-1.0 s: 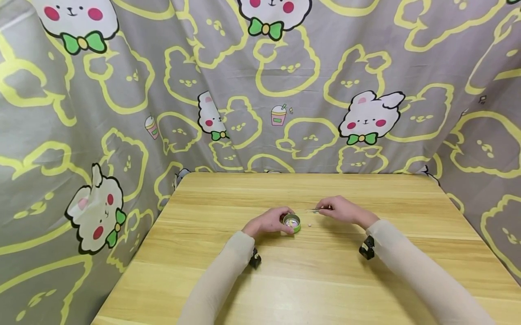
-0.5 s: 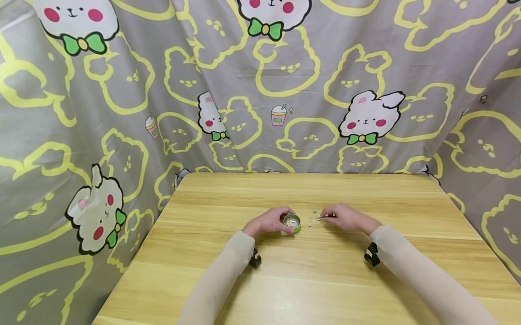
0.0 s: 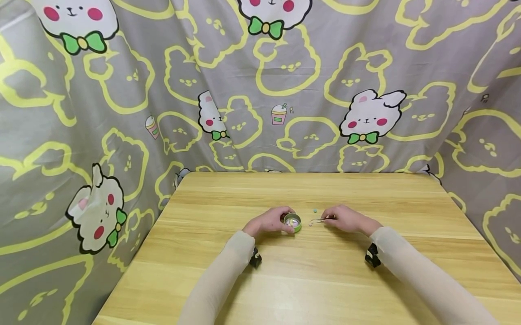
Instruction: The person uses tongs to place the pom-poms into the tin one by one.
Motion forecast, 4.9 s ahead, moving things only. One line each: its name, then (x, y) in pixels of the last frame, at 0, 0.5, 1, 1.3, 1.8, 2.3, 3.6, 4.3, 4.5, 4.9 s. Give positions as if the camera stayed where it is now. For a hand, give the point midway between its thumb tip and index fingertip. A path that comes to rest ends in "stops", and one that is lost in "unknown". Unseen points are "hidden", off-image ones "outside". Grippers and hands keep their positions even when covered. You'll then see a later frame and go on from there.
small metal tongs: (324, 219) (323, 220) (323, 220) (324, 219) (326, 218) (326, 217) (314, 214) (307, 215) stops
pale pink pom-pom: (310, 224) (310, 224) (310, 223) (311, 222) (313, 221) (313, 219) (302, 217) (296, 219) stops
right hand: (324, 223) (324, 225) (324, 224) (325, 223) (327, 220) (327, 219) (315, 217) (308, 219) stops

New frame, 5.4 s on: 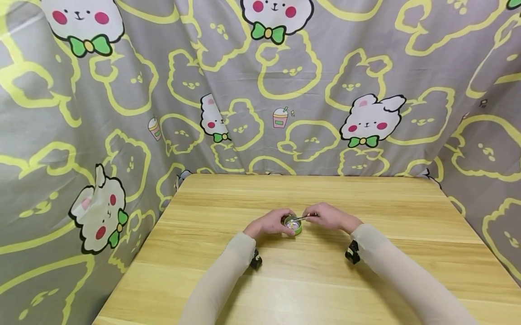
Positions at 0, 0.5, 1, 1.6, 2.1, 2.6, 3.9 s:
small metal tongs: (304, 218) (303, 217) (316, 210) (326, 205) (326, 209) (327, 211) (328, 214)
right hand: (305, 221) (305, 221) (315, 213) (326, 208) (328, 212) (329, 214) (330, 216)

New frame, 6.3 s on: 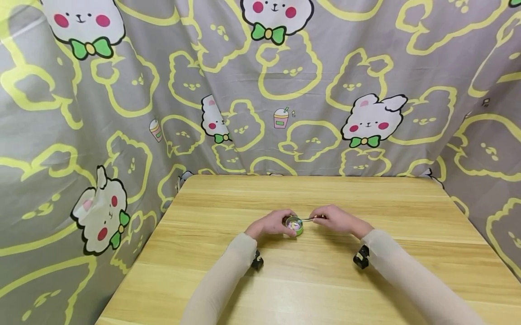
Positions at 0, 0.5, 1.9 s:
small metal tongs: (312, 219) (310, 219) (322, 214)
right hand: (312, 222) (311, 221) (323, 216)

